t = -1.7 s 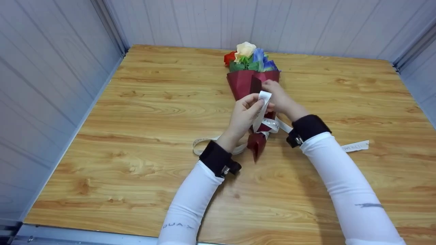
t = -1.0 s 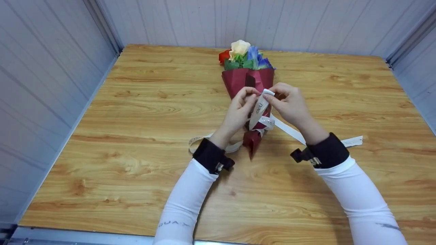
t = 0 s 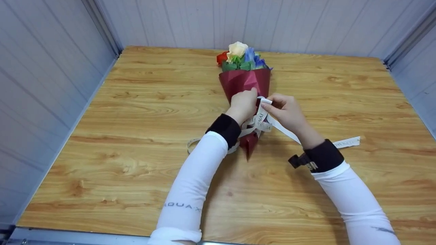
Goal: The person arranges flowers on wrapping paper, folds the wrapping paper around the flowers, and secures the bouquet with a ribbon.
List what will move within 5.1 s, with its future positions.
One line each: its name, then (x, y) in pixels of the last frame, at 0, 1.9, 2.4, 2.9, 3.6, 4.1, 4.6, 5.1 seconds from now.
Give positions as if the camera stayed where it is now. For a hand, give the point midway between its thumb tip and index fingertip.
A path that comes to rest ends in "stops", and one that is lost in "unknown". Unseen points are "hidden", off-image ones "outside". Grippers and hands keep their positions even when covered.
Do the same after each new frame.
white printed ribbon: (261, 122) (248, 126) (252, 127) (250, 128) (245, 129) (245, 129) (250, 129) (251, 128)
left hand: (253, 99) (284, 171) (258, 105) (256, 106) (255, 105) (251, 103) (247, 102) (242, 99)

